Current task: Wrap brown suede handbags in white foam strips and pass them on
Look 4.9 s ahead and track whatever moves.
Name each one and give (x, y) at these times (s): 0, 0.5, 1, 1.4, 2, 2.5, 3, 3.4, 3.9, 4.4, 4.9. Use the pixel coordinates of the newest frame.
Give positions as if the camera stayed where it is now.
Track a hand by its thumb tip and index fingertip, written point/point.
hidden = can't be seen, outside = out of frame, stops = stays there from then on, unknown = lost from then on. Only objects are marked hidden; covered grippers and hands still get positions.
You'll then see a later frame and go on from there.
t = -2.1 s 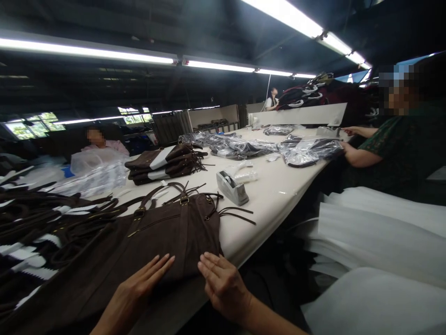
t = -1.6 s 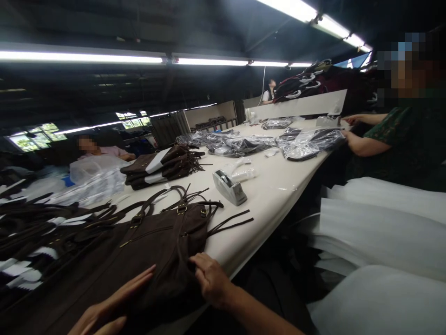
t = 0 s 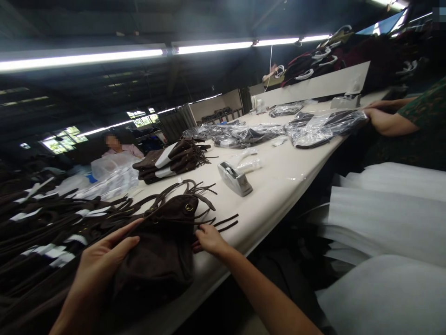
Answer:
brown suede handbag: (122, 265) (117, 273) (115, 273) (130, 268) (130, 272) (129, 272) (128, 272) (130, 272) (129, 272) (131, 267) (129, 270)
right hand: (196, 233)/(191, 232) (187, 219)/(185, 219) (202, 207)/(203, 205) (210, 205)/(209, 209) (202, 209)/(205, 202) (202, 219)/(202, 207) (205, 215)/(204, 202) (204, 216)/(204, 209) (209, 209)/(210, 209) (203, 205)/(206, 204) (201, 205)/(205, 205)

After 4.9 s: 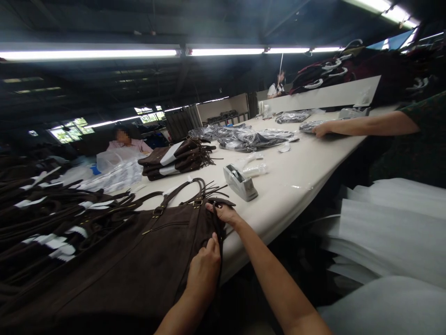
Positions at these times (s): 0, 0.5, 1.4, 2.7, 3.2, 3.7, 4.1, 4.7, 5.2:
brown suede handbag: (131, 268) (134, 267) (139, 262) (162, 253) (167, 251) (175, 250) (175, 250) (165, 249) (157, 258)
left hand: (206, 255)/(216, 235) (208, 269)/(214, 243) (211, 261)/(218, 240) (230, 243)/(222, 222) (239, 233)/(235, 220) unknown
right hand: (206, 207)/(210, 207) (214, 207)/(213, 207) (207, 202)/(209, 197) (211, 195)/(211, 195) (214, 198)/(213, 197) (209, 204)/(210, 197) (206, 224)/(207, 215) (202, 225)/(205, 219) (189, 263)/(171, 249)

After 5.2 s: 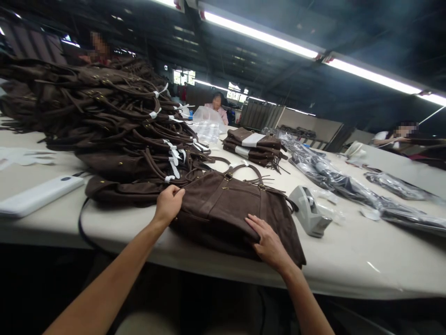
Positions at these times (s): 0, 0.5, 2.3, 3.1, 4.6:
brown suede handbag: (233, 216) (240, 215) (236, 214) (231, 209) (236, 225)
left hand: (185, 190)/(185, 195) (192, 222)/(203, 198) (204, 214)/(202, 196) (198, 205)/(200, 210) (188, 215)/(185, 215)
right hand: (251, 241)/(244, 219) (267, 246)/(248, 222) unknown

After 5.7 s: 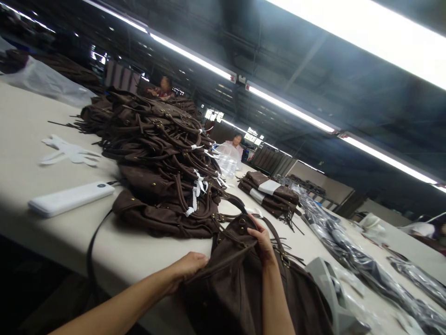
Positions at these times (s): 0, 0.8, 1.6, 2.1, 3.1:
brown suede handbag: (254, 288) (253, 290) (256, 313) (255, 314) (251, 308)
left hand: (217, 265)/(208, 273) (201, 259)/(205, 258) (204, 252)/(203, 258) (205, 255)/(202, 259) (202, 252)/(202, 258)
right hand: (249, 230)/(249, 215) (244, 231)/(245, 216) (222, 247)/(237, 223) (222, 245)/(229, 229) (219, 255)/(224, 226)

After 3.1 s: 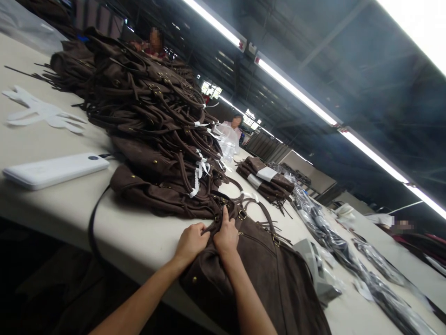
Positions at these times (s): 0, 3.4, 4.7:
brown suede handbag: (252, 281) (252, 264) (250, 266)
left hand: (206, 232)/(207, 238) (197, 246)/(197, 250) (199, 250)/(198, 251)
right hand: (221, 236)/(226, 209) (234, 206)/(238, 212) (235, 209)/(236, 212)

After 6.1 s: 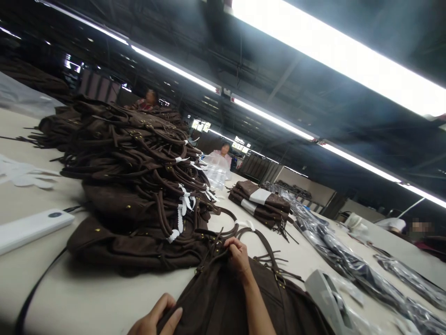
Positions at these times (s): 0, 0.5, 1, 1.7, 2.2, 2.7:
brown suede handbag: (244, 312) (242, 308) (246, 323) outside outside outside
right hand: (228, 245)/(224, 248) (215, 235)/(215, 242) (216, 235)/(216, 241) (219, 233)/(218, 241) (217, 230)/(217, 234) (224, 247)/(226, 235)

